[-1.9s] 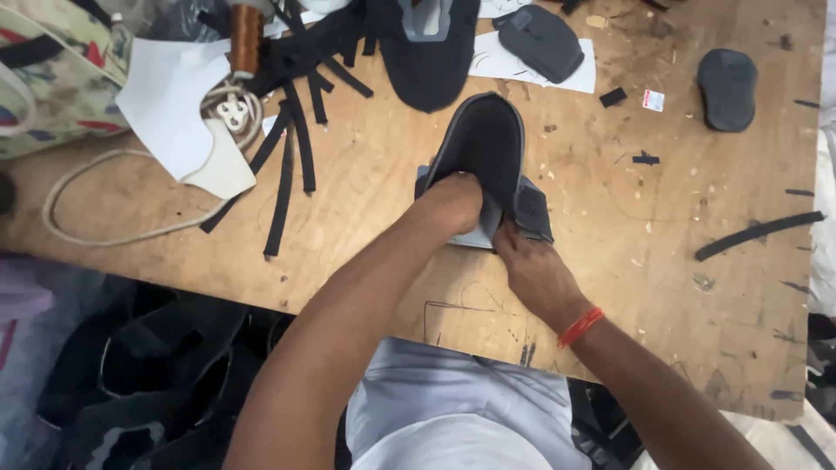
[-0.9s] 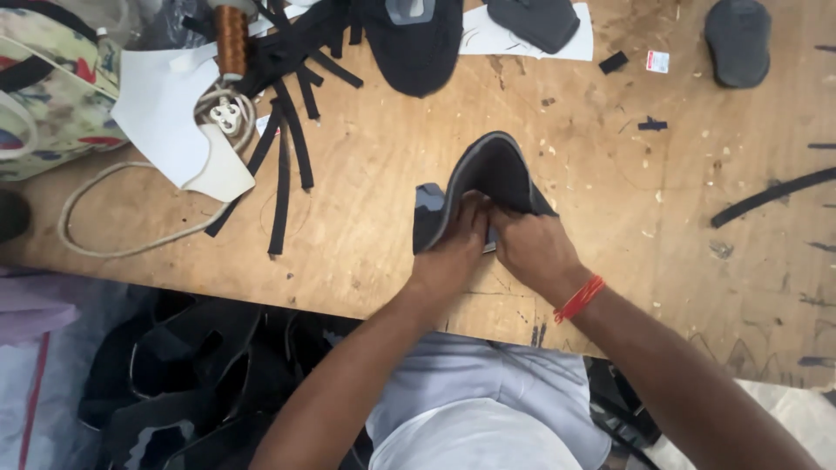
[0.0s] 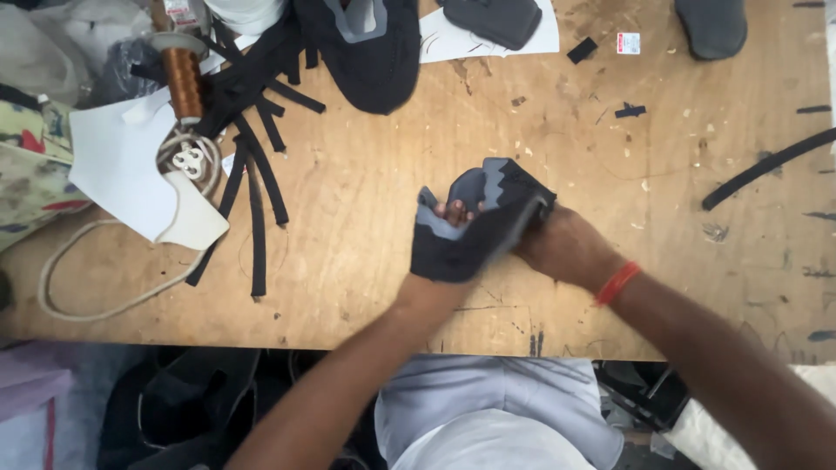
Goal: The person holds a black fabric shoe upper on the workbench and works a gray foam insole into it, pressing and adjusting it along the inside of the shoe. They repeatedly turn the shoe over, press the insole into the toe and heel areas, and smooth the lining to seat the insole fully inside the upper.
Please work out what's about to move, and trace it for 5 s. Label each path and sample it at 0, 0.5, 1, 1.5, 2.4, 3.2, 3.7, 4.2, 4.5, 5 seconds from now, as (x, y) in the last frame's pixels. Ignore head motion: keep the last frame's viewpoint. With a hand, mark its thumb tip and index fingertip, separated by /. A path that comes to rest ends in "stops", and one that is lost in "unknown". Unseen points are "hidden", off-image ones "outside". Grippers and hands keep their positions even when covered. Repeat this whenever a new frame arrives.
black shoe upper with gray trim: (478, 225) (485, 200) (482, 195) (494, 203) (401, 200) (395, 185) (400, 197) (414, 218) (413, 214) (430, 199)
left hand: (471, 238)/(479, 204) (466, 268)/(469, 265) (462, 258)/(466, 250) (494, 260)/(496, 243) (409, 244)/(413, 220) (420, 209)/(408, 202) (419, 228)/(422, 208) (414, 250)/(419, 224) (432, 226)/(434, 189) (449, 203)/(450, 184)
right hand: (508, 239)/(487, 214) (511, 215)/(509, 207) (510, 210)/(501, 205) (472, 236)/(459, 192) (424, 211)/(430, 192) (434, 209)/(430, 195) (450, 223)/(449, 221) (451, 212)/(434, 197) (457, 225)/(438, 200) (478, 214)/(474, 205)

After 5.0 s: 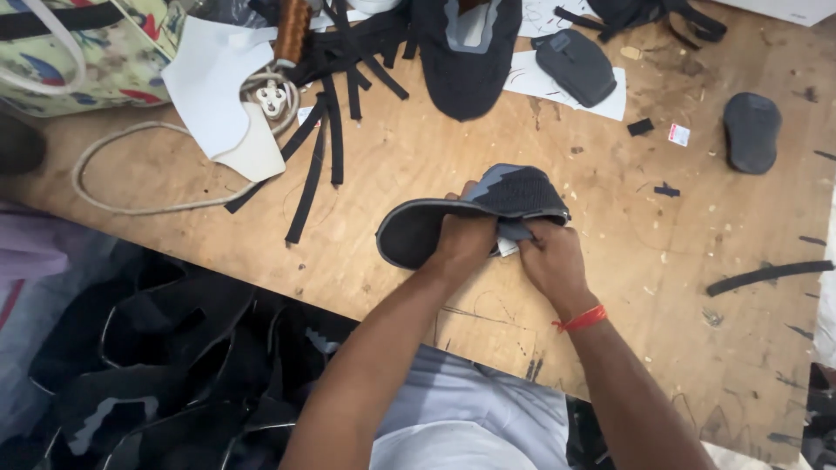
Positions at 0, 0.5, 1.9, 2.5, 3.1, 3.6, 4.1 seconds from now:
black shoe upper with gray trim: (477, 211) (467, 201) (470, 231) (467, 221) (460, 229) (435, 207) (520, 226)
left hand: (492, 221)/(497, 204) (503, 212)/(497, 212) (459, 252)/(468, 214) (457, 251)/(456, 207) (457, 292)/(462, 264) (482, 259)/(477, 216) (490, 278)/(485, 217)
right hand: (520, 236)/(516, 228) (520, 243)/(510, 225) (474, 297)/(487, 247) (470, 266)/(479, 239) (459, 264)/(451, 235) (504, 210)/(496, 190) (512, 255)/(492, 221)

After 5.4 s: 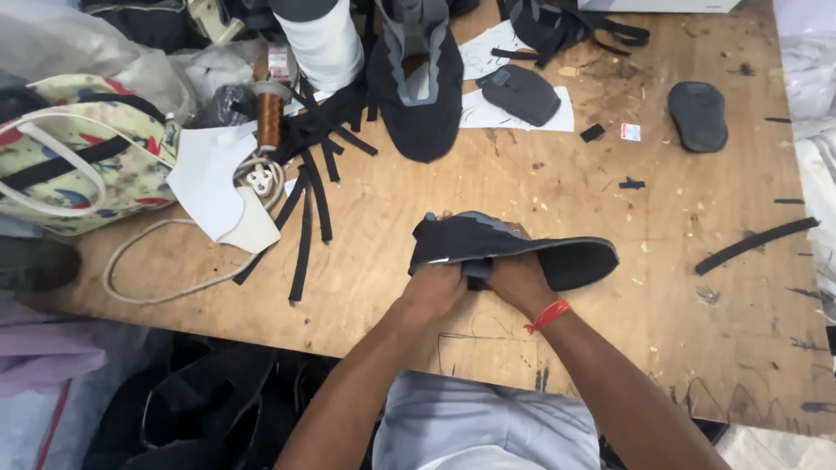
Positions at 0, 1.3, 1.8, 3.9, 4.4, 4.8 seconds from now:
black shoe upper with gray trim: hidden hidden hidden (538, 15) (547, 48) (534, 276)
left hand: (463, 269)/(463, 229) (461, 283)/(461, 267) (472, 292)/(462, 270) (469, 112)/(447, 107) (458, 79)/(440, 58) (485, 310)/(491, 283)
right hand: (471, 262)/(470, 230) (501, 257)/(488, 245) (504, 269)/(492, 255) (554, 374)/(556, 371) unknown

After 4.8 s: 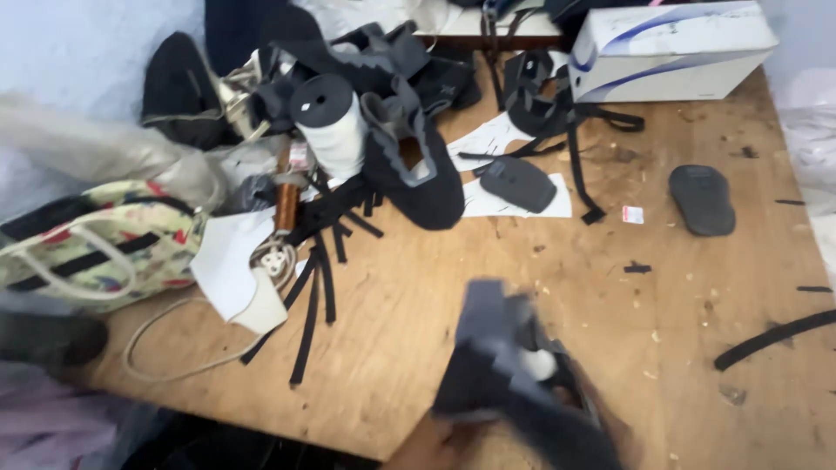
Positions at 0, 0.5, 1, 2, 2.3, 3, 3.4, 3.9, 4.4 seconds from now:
black shoe upper with gray trim: (516, 385) outside (481, 330) (478, 322) (474, 327) (489, 332) (472, 326) (485, 298) (498, 298)
left hand: (472, 416)/(479, 385) (480, 400)/(470, 385) outside (468, 379)/(466, 353) (469, 377)/(462, 354) (463, 388)/(469, 361) (490, 370)/(478, 335) (494, 373)/(479, 331) (486, 375)/(477, 337)

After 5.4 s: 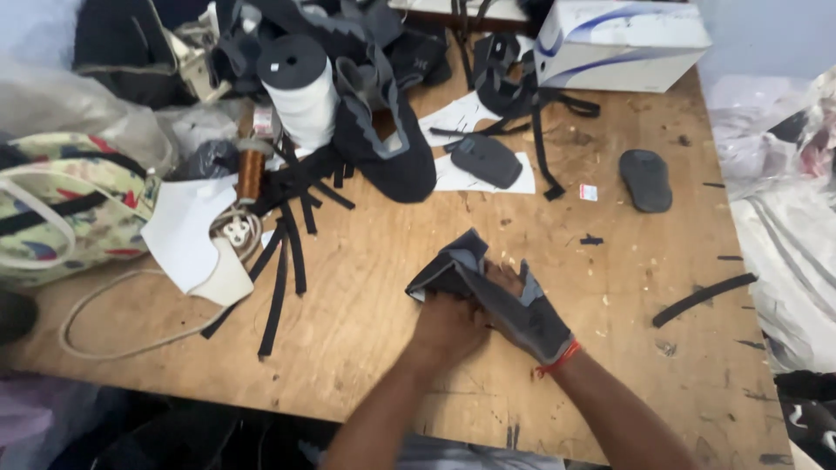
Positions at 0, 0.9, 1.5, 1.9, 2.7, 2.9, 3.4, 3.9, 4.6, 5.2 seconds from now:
black shoe upper with gray trim: (494, 294) (460, 263) (480, 322) (463, 292) (457, 281) (467, 290) (479, 329) (485, 322) (500, 323) (404, 317)
left hand: (479, 310)/(476, 278) (436, 277)/(447, 261) (442, 373)/(446, 360) (454, 343)/(453, 306) (450, 310)/(452, 294) (445, 326)/(459, 298) (456, 364)/(468, 337) (452, 376)/(458, 371) (493, 352)/(506, 326) (409, 330)/(413, 291)
right hand: (482, 306)/(473, 272) (488, 321)/(459, 289) (467, 321)/(455, 290) (465, 320)/(453, 303) (476, 319)/(463, 292) (473, 325)/(465, 296) (494, 311)/(466, 290) (472, 315)/(465, 309) (477, 305)/(464, 290) (439, 326)/(445, 320)

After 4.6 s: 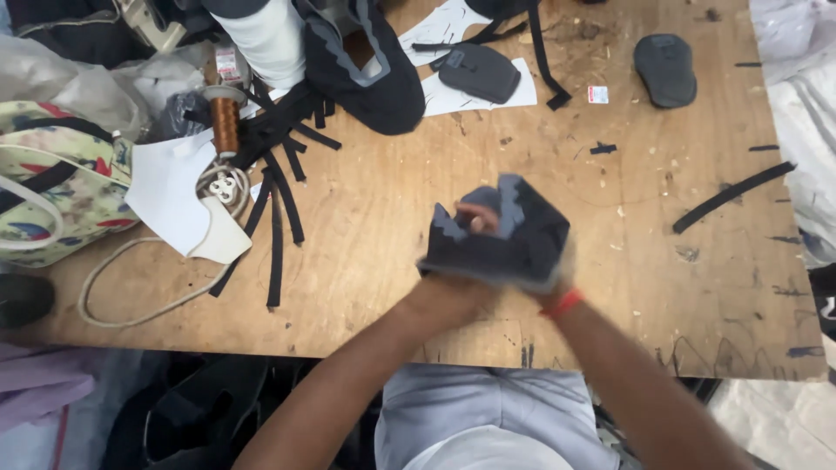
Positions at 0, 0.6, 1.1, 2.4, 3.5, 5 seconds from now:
black shoe upper with gray trim: (499, 243) (402, 246) (397, 269) (418, 257) (423, 260) (478, 239)
left hand: (493, 274)/(505, 246) (409, 259)/(409, 219) (437, 248)/(415, 207) (440, 244)/(431, 230) (428, 277)/(432, 237) (455, 267)/(434, 214)
right hand: (472, 228)/(459, 213) (438, 253)/(445, 245) (435, 252)/(418, 222) (463, 245)/(448, 228) (455, 312)/(452, 265) (457, 330)/(444, 314)

